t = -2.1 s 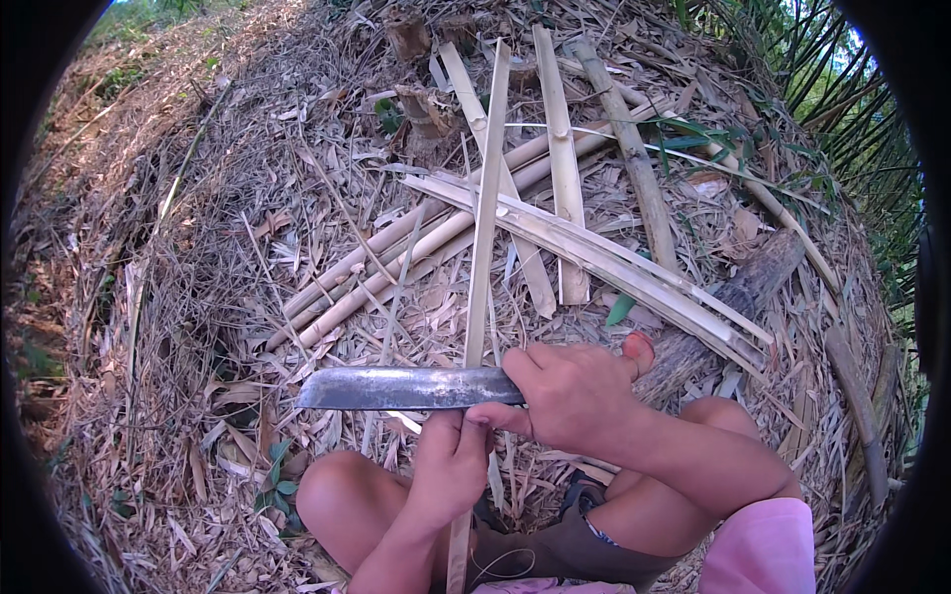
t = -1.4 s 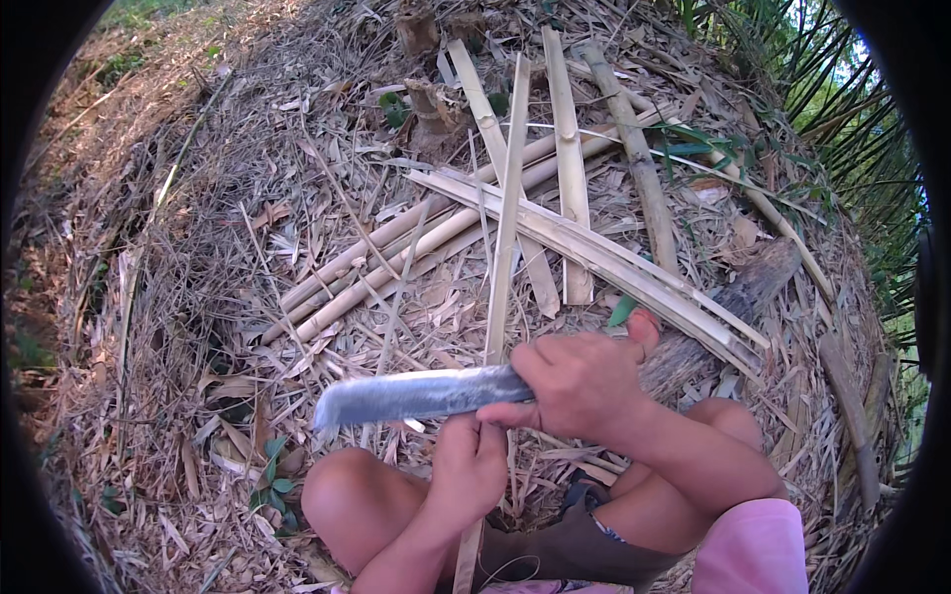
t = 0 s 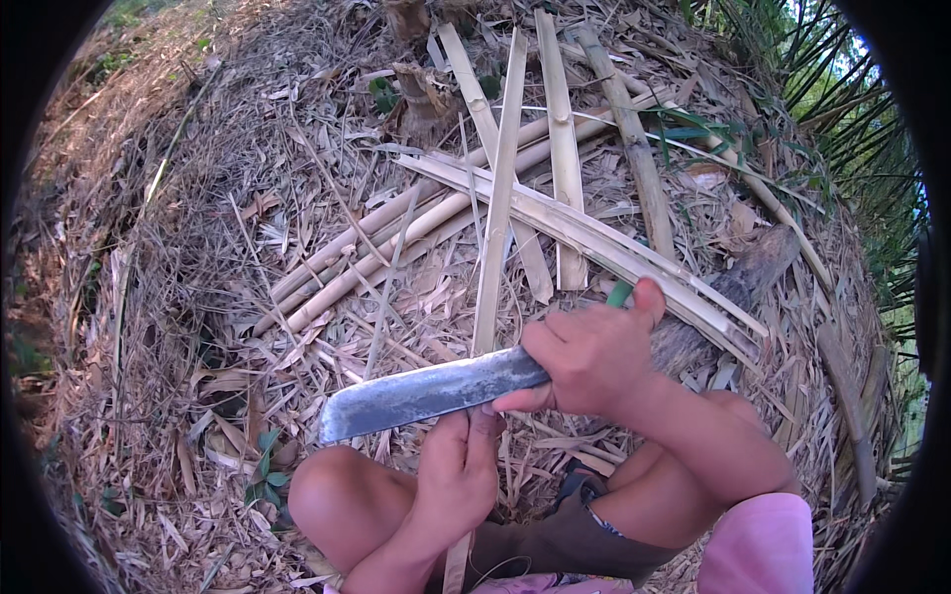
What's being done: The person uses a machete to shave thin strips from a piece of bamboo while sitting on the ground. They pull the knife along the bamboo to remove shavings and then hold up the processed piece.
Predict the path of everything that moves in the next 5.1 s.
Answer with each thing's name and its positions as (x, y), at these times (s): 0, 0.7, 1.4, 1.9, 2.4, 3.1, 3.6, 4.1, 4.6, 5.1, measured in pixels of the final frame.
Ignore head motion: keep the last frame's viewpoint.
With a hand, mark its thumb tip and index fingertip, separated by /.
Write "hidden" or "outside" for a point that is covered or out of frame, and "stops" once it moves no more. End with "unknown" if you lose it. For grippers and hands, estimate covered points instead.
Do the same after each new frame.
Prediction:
machete with red handle: (487, 376) (516, 337) (545, 247) (556, 229) (598, 208) (530, 196) (493, 261) (498, 272) (497, 349) (489, 300)
long flat bamboo slat: (486, 312) (509, 295) (490, 359) (491, 409) (481, 413) (444, 323) (455, 328) (470, 334) (472, 343) (459, 354)
left hand: (483, 407)/(498, 412) (501, 402)/(513, 401) (499, 468)/(498, 460) (494, 527)/(495, 527) (472, 524)/(482, 525) (411, 382)/(445, 374) (466, 415)/(455, 392) (470, 379)/(481, 380) (450, 376)/(469, 365) (418, 372)/(477, 369)
right hand: (495, 399)/(556, 355) (523, 359)/(583, 318) (549, 269)/(577, 265) (563, 245)/(589, 229) (596, 191)/(586, 238) (559, 245)/(542, 251) (501, 292)/(485, 298) (509, 316)/(492, 293) (504, 362)/(500, 340) (478, 364)/(492, 347)

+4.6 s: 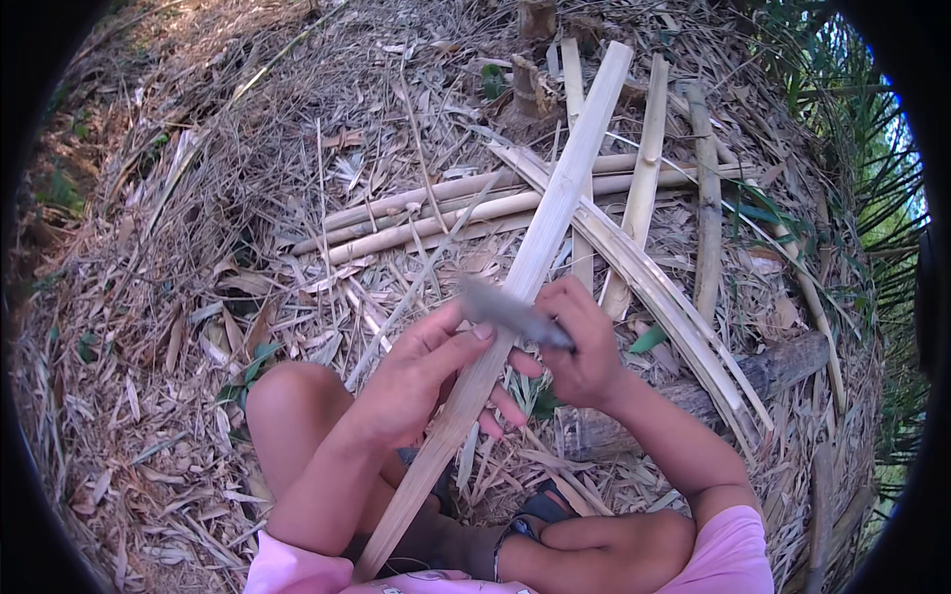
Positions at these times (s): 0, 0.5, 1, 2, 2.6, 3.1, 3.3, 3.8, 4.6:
machete with red handle: (532, 322) (542, 272) (543, 245) (493, 364) (496, 353) (506, 372) (533, 357) (563, 295) (710, 242)
long flat bamboo slat: (513, 304) (497, 310) (496, 307) (509, 294) (513, 299) (518, 303) (523, 306) (509, 315) (550, 378)
left hand: (484, 322)/(503, 323) (454, 309)/(508, 330) (444, 339)/(471, 388) (475, 371)/(472, 340) (479, 367)/(492, 378) (492, 391)/(492, 366) (491, 401)/(496, 375) (482, 375)/(491, 383) (499, 448)/(500, 457)
right hand: (535, 337)/(538, 315) (511, 326)/(528, 320) (521, 290)/(525, 289) (490, 395)/(552, 334) (505, 378)/(552, 341) (507, 393)/(564, 337) (530, 378)/(586, 324) (556, 327)/(598, 315) (701, 228)/(705, 254)

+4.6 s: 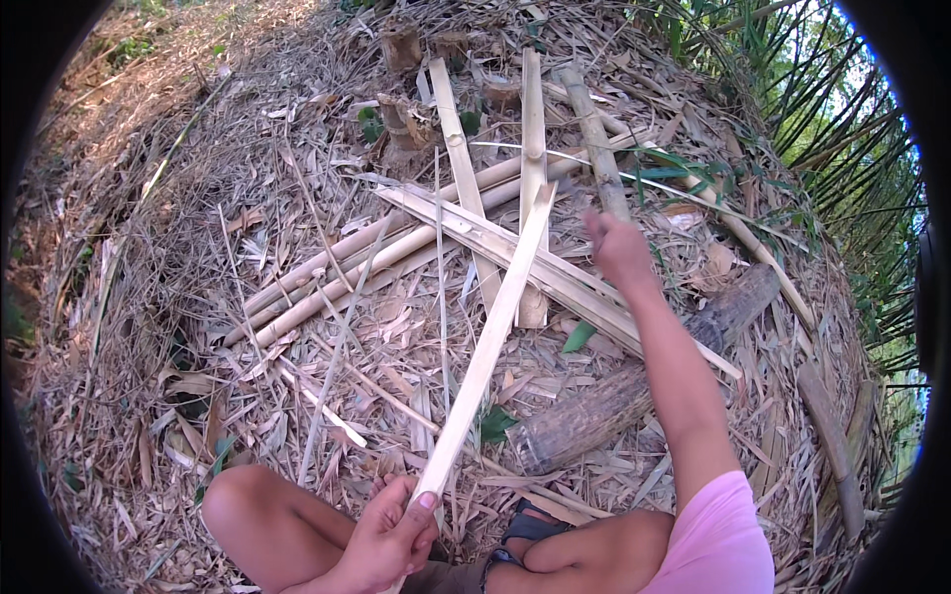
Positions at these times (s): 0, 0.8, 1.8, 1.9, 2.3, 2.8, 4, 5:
machete with red handle: (605, 223) (419, 428) (571, 215) (556, 222) (567, 206) (643, 188) (521, 287) (457, 507)
long flat bamboo slat: (461, 416) (408, 383) (430, 398) (430, 393) (450, 411) (374, 400) (437, 390) (465, 445)
left hand: (430, 495)/(437, 502) (399, 453)/(413, 449) (406, 482)/(414, 491) (409, 477)/(417, 485) (413, 497)/(423, 498) (365, 506)/(374, 500) (392, 410)/(423, 406) (438, 461)/(464, 467)
right hand: (589, 214)/(605, 236) (426, 452)/(465, 402) (561, 218)/(591, 227) (548, 228)/(578, 242) (562, 223)/(588, 221) (645, 189)/(633, 217) (473, 310)/(483, 305) (459, 526)/(496, 462)

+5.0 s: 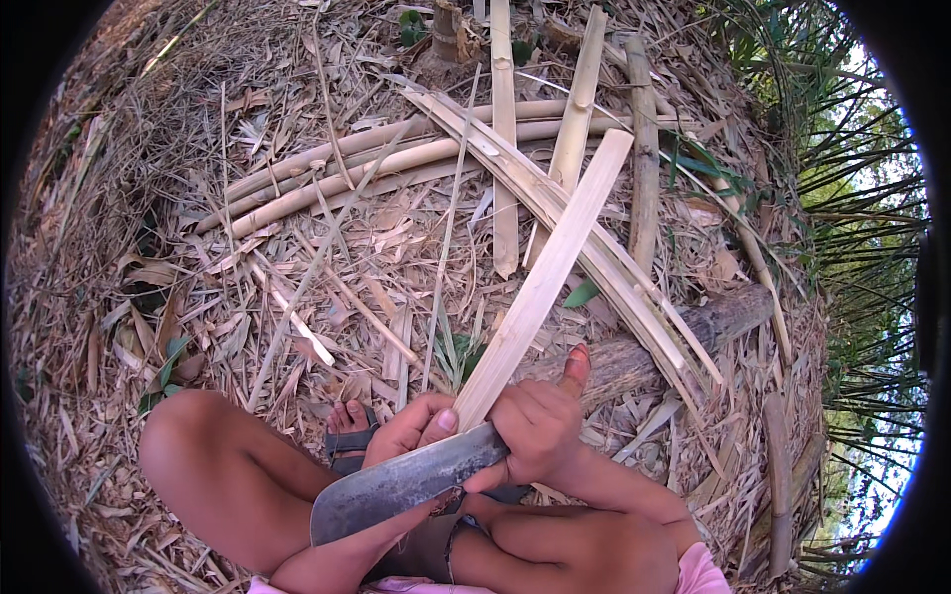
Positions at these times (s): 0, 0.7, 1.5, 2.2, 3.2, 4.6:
machete with red handle: (453, 460) (472, 416) (595, 250) (536, 303) (561, 406) (437, 507)
long flat bamboo slat: (483, 389) (480, 376) (460, 397) (440, 425) (428, 458) (425, 480)
left hand: (451, 403)/(473, 414) (445, 430)/(458, 428) (429, 454)/(446, 461) (417, 486)/(432, 486) (410, 486)/(428, 491) (403, 522)/(419, 529)
right hand: (454, 485)/(504, 414) (486, 426)/(526, 397) (604, 253)/(609, 284) (515, 318)/(538, 342) (549, 427)/(557, 432) (438, 534)/(484, 495)

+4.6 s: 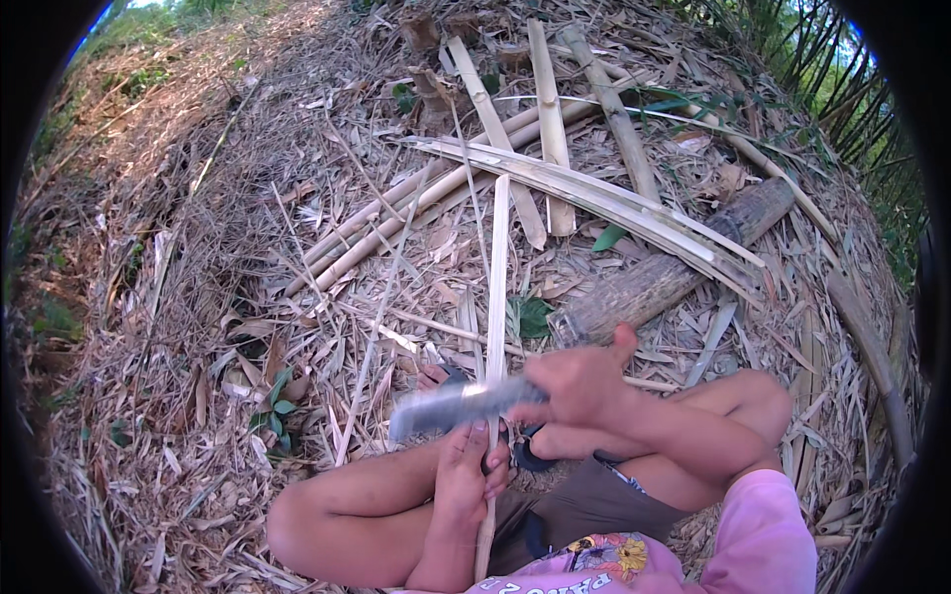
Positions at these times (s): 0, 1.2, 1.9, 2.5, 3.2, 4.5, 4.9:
machete with red handle: (505, 395) (541, 254) (549, 185) (563, 176) (530, 323) (550, 341) (560, 315)
long flat bamboo slat: (495, 379) (515, 377) (519, 369) (519, 370) (493, 426) (524, 416) (523, 408)
left hand: (482, 426)/(499, 433) (496, 420)/(518, 432) (497, 426)/(521, 439) (498, 425)/(524, 439) (467, 426)/(515, 433) (517, 469)/(531, 483) (521, 476)/(532, 493)
right hand: (508, 417)/(547, 382) (536, 261)/(575, 256) (545, 199)/(578, 214) (564, 185)/(591, 200) (502, 355)/(515, 360) (538, 361)/(580, 338) (554, 331)/(598, 325)

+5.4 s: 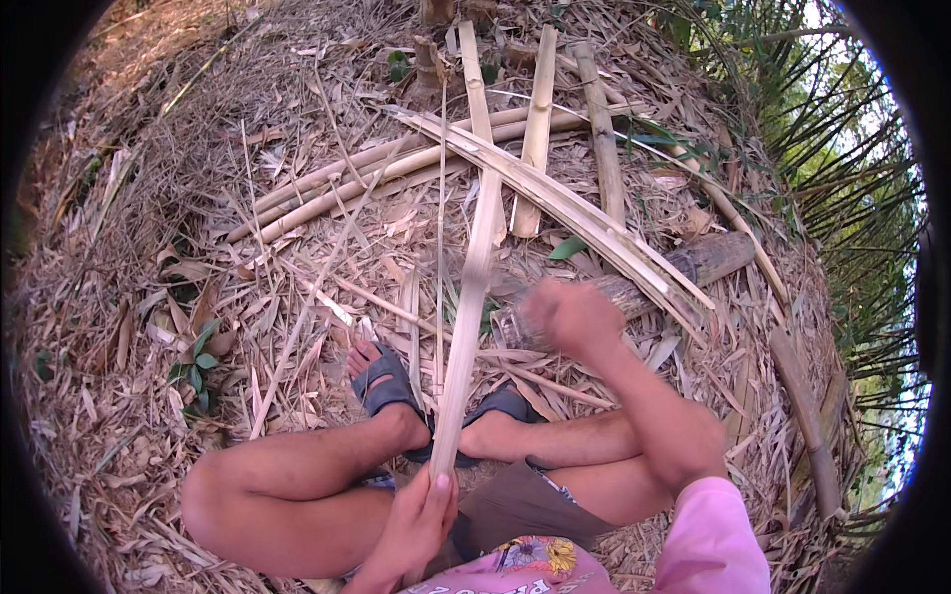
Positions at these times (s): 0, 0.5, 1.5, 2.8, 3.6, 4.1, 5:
machete with red handle: (523, 300) (468, 404) (498, 369) (529, 276) (557, 247) (538, 294) (506, 385)
long flat bamboo slat: (456, 386) (461, 379) (463, 408) hidden hidden hidden (144, 242)
left hand: (451, 473)/(460, 491) (450, 466)/(459, 483) (448, 492)/(453, 509) unknown
right hand: (519, 304)/(549, 307) (465, 421)/(505, 389) (496, 381)/(530, 352) (529, 282)/(519, 311) (552, 280)/(537, 291) (562, 278)/(506, 319) (518, 392)/(465, 402)

